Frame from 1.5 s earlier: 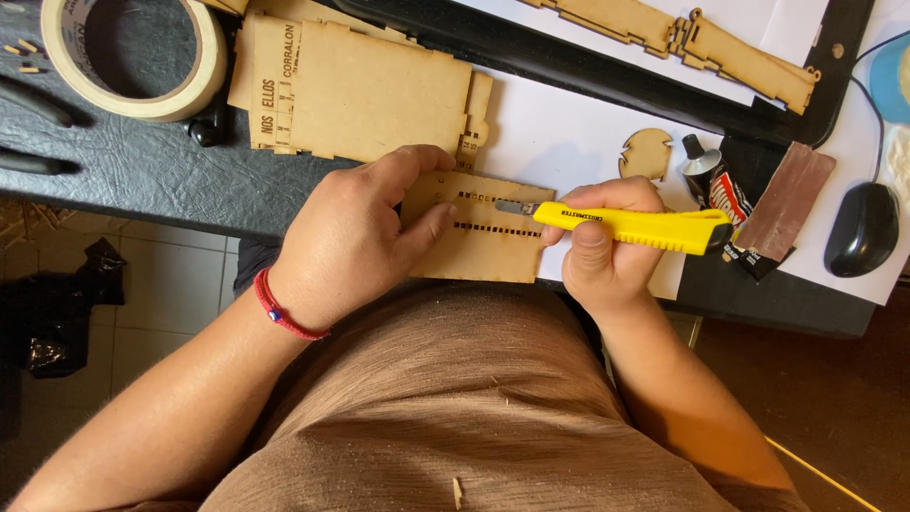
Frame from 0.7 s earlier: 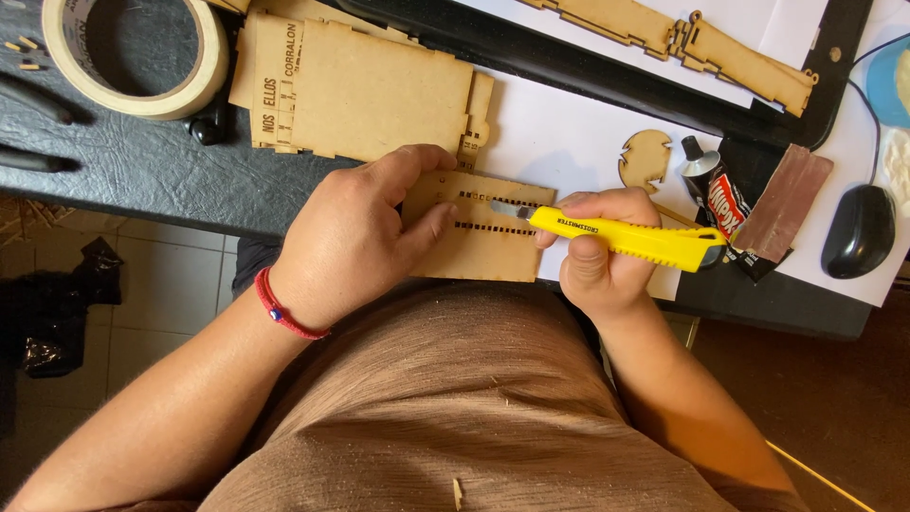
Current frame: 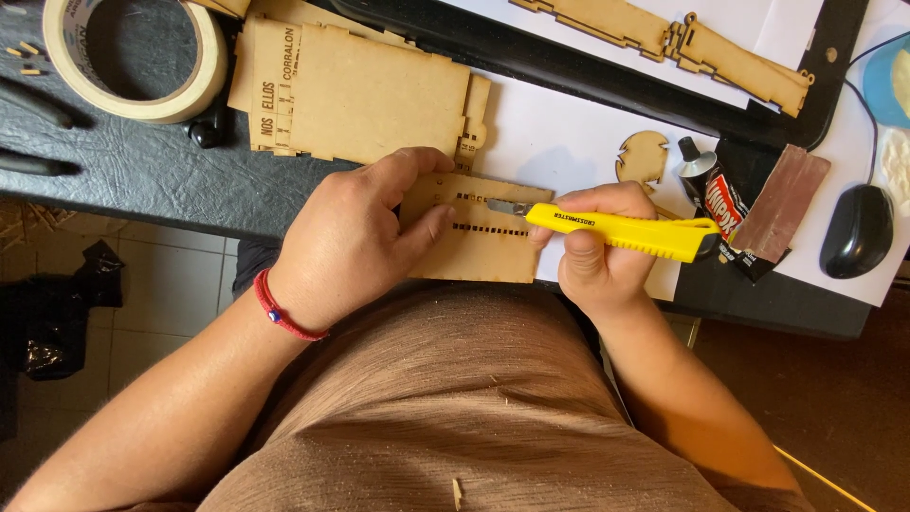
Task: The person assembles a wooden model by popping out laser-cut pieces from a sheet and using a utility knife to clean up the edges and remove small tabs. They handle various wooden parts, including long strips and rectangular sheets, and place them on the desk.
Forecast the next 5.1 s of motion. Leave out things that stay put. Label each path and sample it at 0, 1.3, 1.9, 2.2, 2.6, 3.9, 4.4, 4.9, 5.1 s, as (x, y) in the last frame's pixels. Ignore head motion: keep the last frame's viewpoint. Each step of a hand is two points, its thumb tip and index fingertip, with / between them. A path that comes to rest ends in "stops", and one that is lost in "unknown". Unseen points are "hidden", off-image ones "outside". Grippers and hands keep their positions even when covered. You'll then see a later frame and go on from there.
yellow utility knife: (614, 230) (604, 219) (587, 210) (579, 211) (578, 212) (562, 238) (563, 226) stops
left hand: (442, 214)/(444, 168) (447, 216)/(446, 168) (452, 243)/(450, 152) stops
right hand: (580, 239)/(571, 206) (578, 232)/(564, 200) (565, 222)/(545, 193) (552, 225)/(539, 194) (555, 226)/(540, 197) (529, 257)/(531, 210) (540, 243)/(535, 201) (541, 237)/(536, 201) (535, 236)/(535, 199)

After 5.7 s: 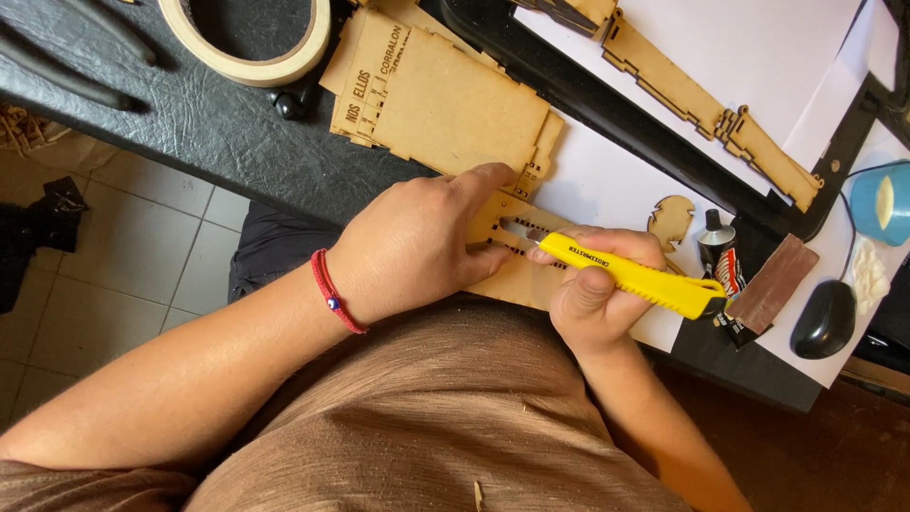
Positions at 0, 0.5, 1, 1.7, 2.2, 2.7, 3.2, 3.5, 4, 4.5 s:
yellow utility knife: (623, 270) (632, 271) (638, 260) (630, 252) (638, 256) (628, 253) (631, 257) (708, 280) (767, 335) (703, 317)
wooden panel with two rows of holes: (520, 253) (524, 253) (526, 254) (524, 255) (524, 254) (522, 253) (523, 253) (526, 247) (600, 249) (607, 252)
left hand: (502, 258)/(508, 176) (504, 259)/(512, 176) (504, 258)/(512, 174) (502, 259)/(512, 179) (503, 259)/(511, 174) (501, 258)/(510, 176) (502, 259)/(511, 176) (493, 211)/(507, 183) (560, 192)/(574, 181) (584, 171)/(598, 124)
right hand: (596, 276)/(592, 239) (617, 280)/(602, 242) (629, 271)/(614, 229) (609, 259)/(600, 227) (632, 267)/(612, 227) (608, 261)/(602, 227) (626, 269)/(607, 231) (722, 304)/(705, 255) (730, 312)/(682, 334) (661, 308)/(658, 296)

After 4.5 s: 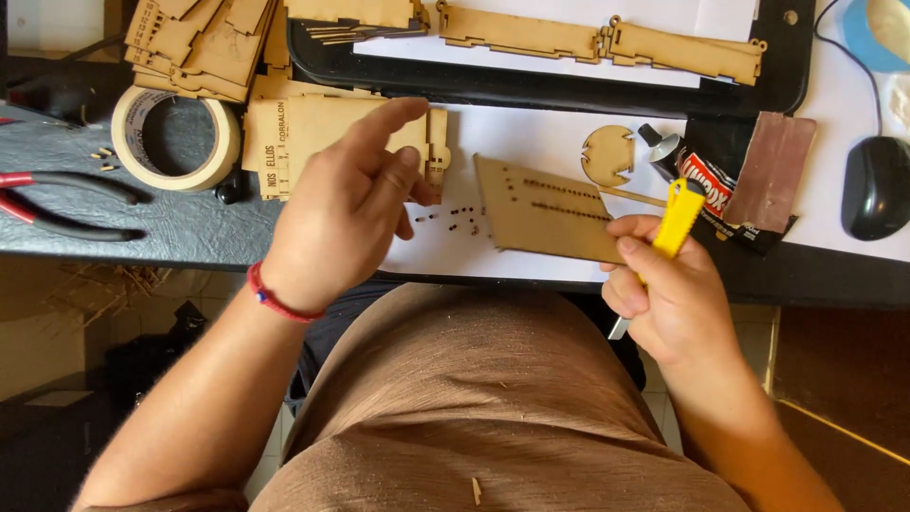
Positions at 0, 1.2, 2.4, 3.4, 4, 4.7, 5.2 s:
yellow utility knife: (668, 239) (663, 220) (669, 221) (594, 330) (583, 317) stops
wooden panel with two rows of holes: (547, 210) (559, 168) (559, 179) (503, 340) (497, 316) stops
left hand: (413, 155)/(427, 109) (513, 257)/(512, 191) (497, 246)/(481, 233) (531, 227)/(548, 216) (539, 198)/(562, 229) (547, 247)/(574, 275) (468, 270)/(517, 289)
right hand: (622, 245)/(615, 234) (628, 219)/(617, 204) (630, 233)/(615, 212) (562, 353)/(572, 350) (551, 340)/(567, 338) (547, 333)/(567, 336) (545, 336)/(565, 341)

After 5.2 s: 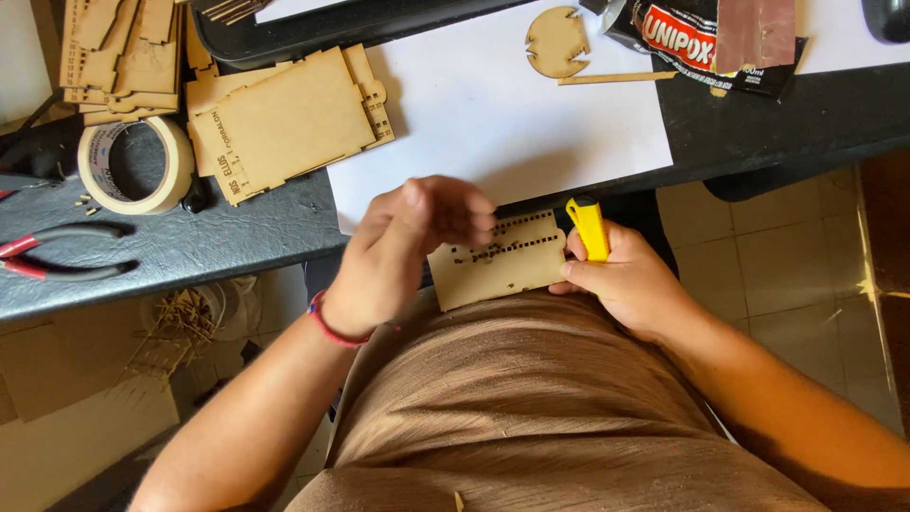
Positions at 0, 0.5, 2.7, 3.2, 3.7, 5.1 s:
yellow utility knife: (590, 230) (588, 249) hidden hidden (632, 203) (436, 172)
wooden panel with two rows of holes: (500, 260) (495, 271) outside outside outside (276, 118)
left hand: (410, 189)/(488, 206) (450, 293)/(454, 292) outside outside outside unknown
right hand: (561, 267)/(582, 265) (574, 294)/(593, 282) unknown

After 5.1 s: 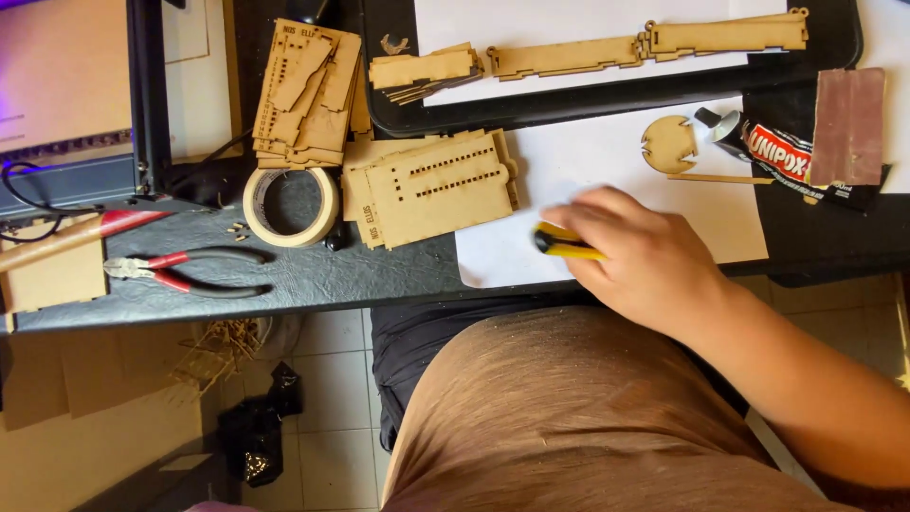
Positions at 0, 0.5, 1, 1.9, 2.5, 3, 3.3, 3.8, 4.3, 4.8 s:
yellow utility knife: (572, 245) (508, 214) (613, 133) (701, 289) (559, 356) (548, 426) (541, 374) (589, 364) (600, 412) (549, 421)
wooden panel with two rows of holes: (441, 185) (444, 174) (465, 175) (431, 466) (408, 506) (411, 504) (424, 494) (434, 489) (435, 450) (436, 429)
right hand: (573, 248)/(551, 217) (528, 210)/(499, 186) (563, 186)/(565, 188) (677, 317)/(650, 279) (574, 378)/(552, 317) (571, 393)/(537, 385) (571, 357)/(540, 351) (592, 371)/(546, 371) (617, 434)/(558, 411) (572, 408)/(540, 389)

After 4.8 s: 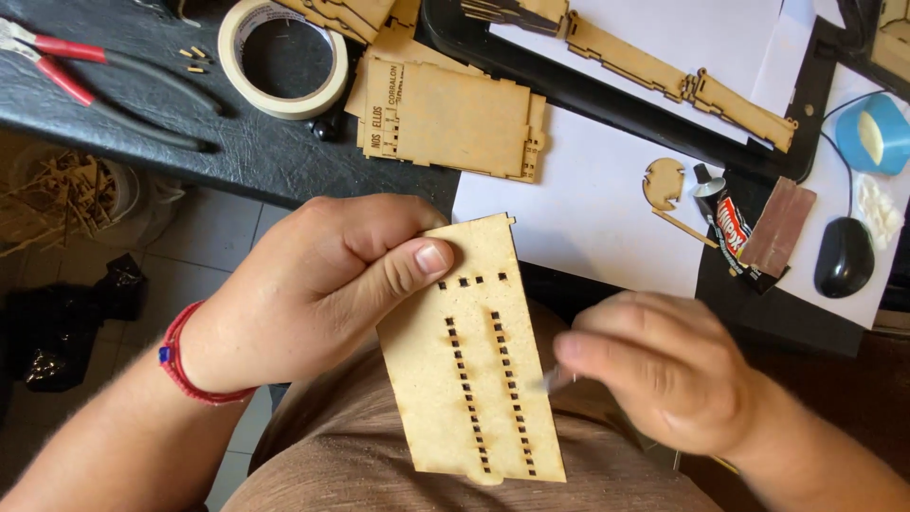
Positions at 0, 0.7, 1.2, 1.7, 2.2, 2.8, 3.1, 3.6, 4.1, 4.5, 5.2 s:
yellow utility knife: (559, 377) (572, 418) (591, 343) (569, 223) (617, 211) (623, 208) stops
wooden panel with two rows of holes: (469, 353) (468, 338) (475, 361) (480, 135) (466, 123) stops
stack of short wooden strips: (518, 10) (518, 10) (518, 10) (518, 10) (518, 10) (518, 10) (518, 10) (518, 11) outside outside outside
left hand: (446, 252)/(430, 286) (441, 233)/(417, 276) (414, 378)/(433, 367) (351, 23)/outside outside outside outside (508, 44)/outside (522, 10)/outside outside outside
right hand: (578, 370)/(569, 342) (553, 454)/(569, 356) (567, 315)/(533, 326) (531, 175)/(527, 182) (590, 207)/(589, 182) (603, 211)/(593, 189) (606, 213)/(596, 190) (611, 212)/(596, 192) (614, 211)/(600, 191) (615, 212)/(597, 195) (613, 212)/(595, 197)

